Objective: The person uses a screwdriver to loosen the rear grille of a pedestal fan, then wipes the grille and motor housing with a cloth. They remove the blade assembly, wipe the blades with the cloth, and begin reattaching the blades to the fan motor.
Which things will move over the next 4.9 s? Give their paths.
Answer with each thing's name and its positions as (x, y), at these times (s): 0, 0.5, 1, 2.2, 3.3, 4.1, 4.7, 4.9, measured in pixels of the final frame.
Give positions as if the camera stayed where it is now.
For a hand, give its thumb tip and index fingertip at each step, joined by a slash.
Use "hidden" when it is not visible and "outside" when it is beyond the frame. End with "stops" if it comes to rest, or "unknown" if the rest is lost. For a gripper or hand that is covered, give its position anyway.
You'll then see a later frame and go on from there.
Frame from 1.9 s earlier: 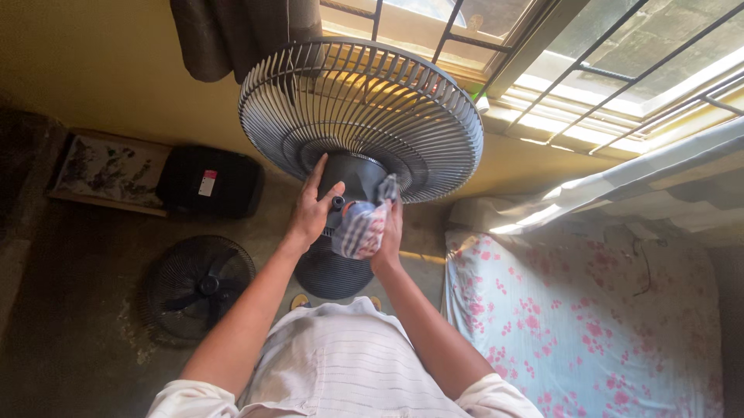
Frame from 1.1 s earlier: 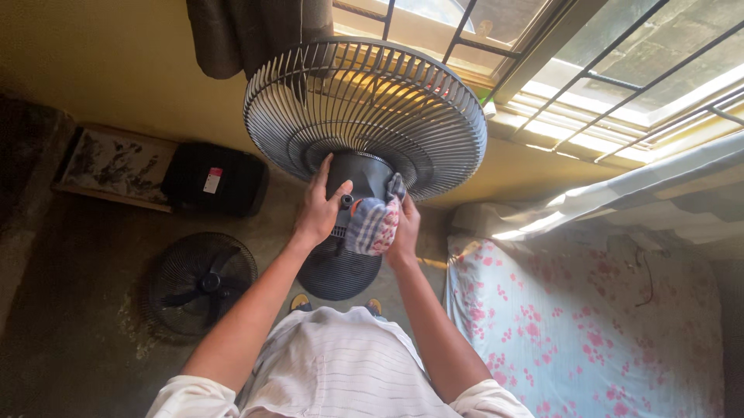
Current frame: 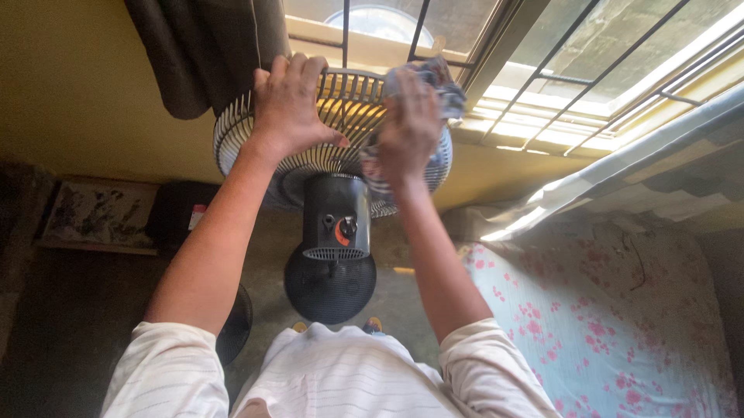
checkered cloth: (424, 99) (432, 170) (425, 152) (395, 191) (381, 203) (382, 212) (271, 148) (285, 100)
black pedestal fan with rear grille: (335, 172) (335, 174) (333, 171) (327, 166) (312, 168) (322, 173) stops
left hand: (344, 146)/(322, 65) (341, 151)/(317, 71) (338, 141)/(310, 66) (328, 129)/(300, 57) (299, 140)/(266, 62) (317, 146)/(290, 64) (302, 179)/(271, 143) (307, 150)/(295, 114)
right hand: (391, 97)/(399, 69) (447, 146)/(453, 135) (443, 135)/(444, 119) (401, 190)/(401, 181) (384, 197)/(381, 199) (378, 198)/(382, 188) (310, 169)/(293, 138) (382, 84)/(393, 69)

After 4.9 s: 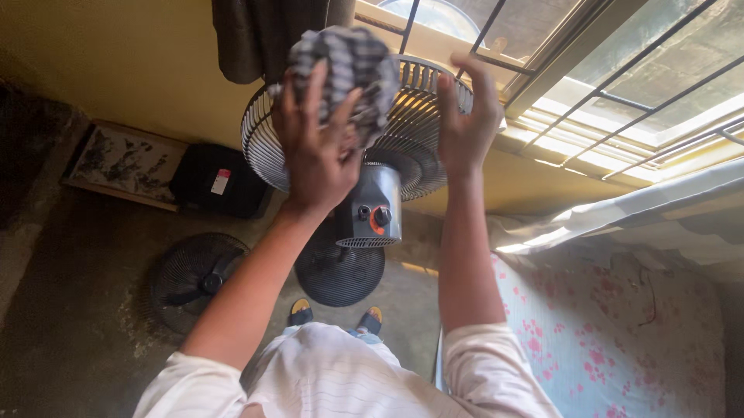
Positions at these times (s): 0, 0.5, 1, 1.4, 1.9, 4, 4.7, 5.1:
checkered cloth: (344, 79) (259, 116) (287, 193) (295, 214) (271, 53) (432, 3) stops
black pedestal fan with rear grille: (367, 160) (367, 155) (364, 153) (356, 165) (352, 166) (366, 161) (367, 164) (362, 175)
left hand: (355, 132)/(352, 94) (278, 133)/(236, 120) (285, 185)/(270, 189) (292, 190)/(293, 186) (254, 87)/(255, 60) (298, 247)/(300, 241) (264, 110)/(264, 119) (258, 150)/(240, 163)
right hand: (444, 77)/(457, 63) (415, 70)/(426, 59) (414, 74)/(426, 63) (398, 91)/(413, 75) (391, 87)/(406, 72) unknown

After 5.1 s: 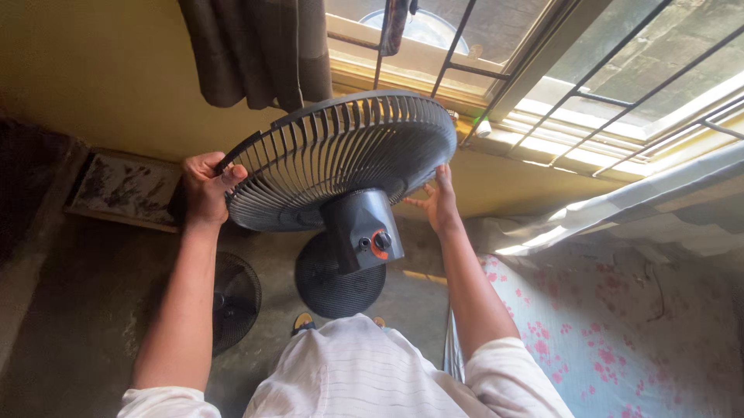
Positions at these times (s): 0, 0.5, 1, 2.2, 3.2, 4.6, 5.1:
black pedestal fan with rear grille: (349, 188) (329, 186) (316, 189) (342, 209) (499, 228) stops
left hand: (243, 170)/(227, 183) (218, 195)/(200, 222) (233, 230)/(231, 258) (463, 268)/(462, 269) (374, 219)/(377, 229) (326, 338)/(327, 333) (289, 384)/(278, 377)
right hand: (440, 163)/(437, 152) (352, 210)/(349, 205) (338, 202)/(332, 200) (407, 213)/(405, 216) (391, 241)/(381, 240) (376, 212)/(363, 217) (304, 329)/(302, 336)

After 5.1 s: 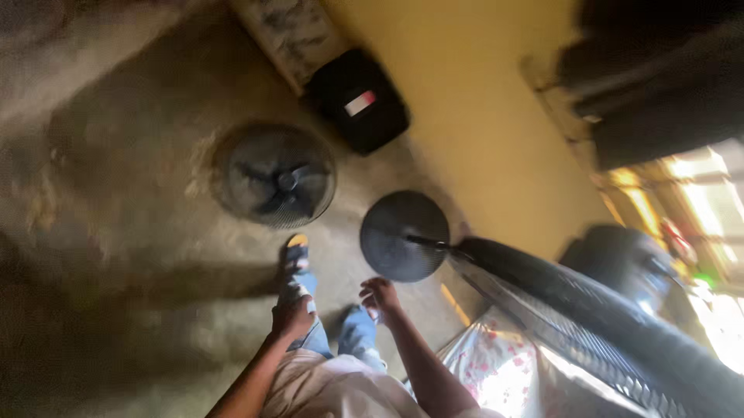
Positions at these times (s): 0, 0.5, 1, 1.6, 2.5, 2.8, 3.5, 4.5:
checkered cloth: outside outside outside outside outside outside outside (400, 307)
dark fan blade assembly: (286, 181) (286, 181) (289, 180) (293, 176) (320, 212) (339, 189) (422, 314) (375, 346)
left hand: (322, 308)/(315, 293) (332, 346)/(314, 315) (343, 340)/(325, 314) (335, 331)/(320, 315) (320, 233)/(334, 234) (323, 201)/(333, 202) (359, 291)/(372, 251) (372, 290)/(374, 261)
right hand: (366, 278)/(359, 280) (322, 231)/(321, 236) (309, 195)/(295, 176) (297, 202)/(320, 175) (374, 275)/(388, 218) (738, 219)/(743, 200) outside (390, 300)/(415, 288)

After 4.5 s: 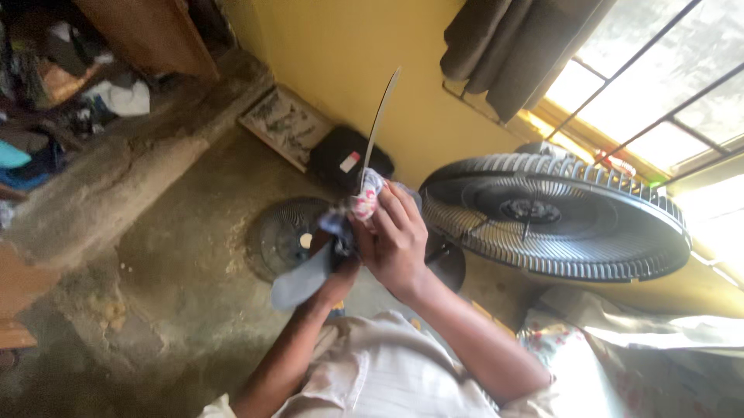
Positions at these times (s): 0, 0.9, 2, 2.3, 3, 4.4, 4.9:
checkered cloth: (358, 207) (424, 156) (384, 217) (344, 226) (398, 209) (349, 208) (354, 254)
dark fan blade assembly: (346, 232) (342, 218) (343, 174) (308, 231) (313, 249) (300, 195) (298, 217)
left hand: (362, 244)/(357, 221) (337, 248)/(331, 217) (306, 253)/(302, 227) (336, 246)/(322, 187) (322, 265)/(301, 242) (309, 207)/(275, 192) (309, 239)/(312, 206)
right hand: (358, 217)/(365, 194) (464, 105)/(457, 103) (386, 203)/(383, 189) (367, 231)/(363, 213) (417, 175)/(405, 165) (339, 224)/(329, 196) (360, 231)/(352, 220)

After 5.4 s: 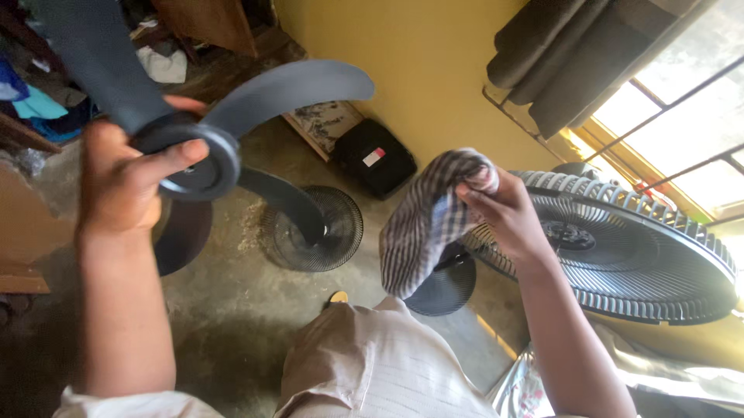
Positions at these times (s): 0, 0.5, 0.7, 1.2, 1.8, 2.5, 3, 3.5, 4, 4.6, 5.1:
checkered cloth: (428, 218) (373, 240) (363, 260) (425, 273) (390, 186) (387, 195) (358, 255) (389, 208) (345, 227) (363, 228) (354, 216)
dark fan blade assembly: (192, 159) (348, 189) (345, 198) (222, 127) (355, 175) (332, 194) (346, 180) (304, 159) (324, 183) (298, 178) (325, 190)
left hand: (213, 154)/(208, 117) (366, 192)/(362, 160) (358, 191)/(356, 164) (210, 104)/(196, 87) (327, 167)/(343, 140) (287, 176)/(309, 147) (295, 154)/(331, 136) (253, 151)/(305, 119) (289, 171)/(330, 143) (251, 167)/(308, 139) (279, 158)/(330, 146)
right hand: (458, 196)/(449, 180) (363, 220)/(357, 204) (370, 235)/(377, 231) (453, 248)/(437, 238) (351, 227)/(369, 196) (381, 217)/(382, 203) (366, 222)/(361, 220) (395, 232)/(385, 224) (343, 260)/(328, 230) (386, 249)/(371, 231) (354, 258)/(346, 235)

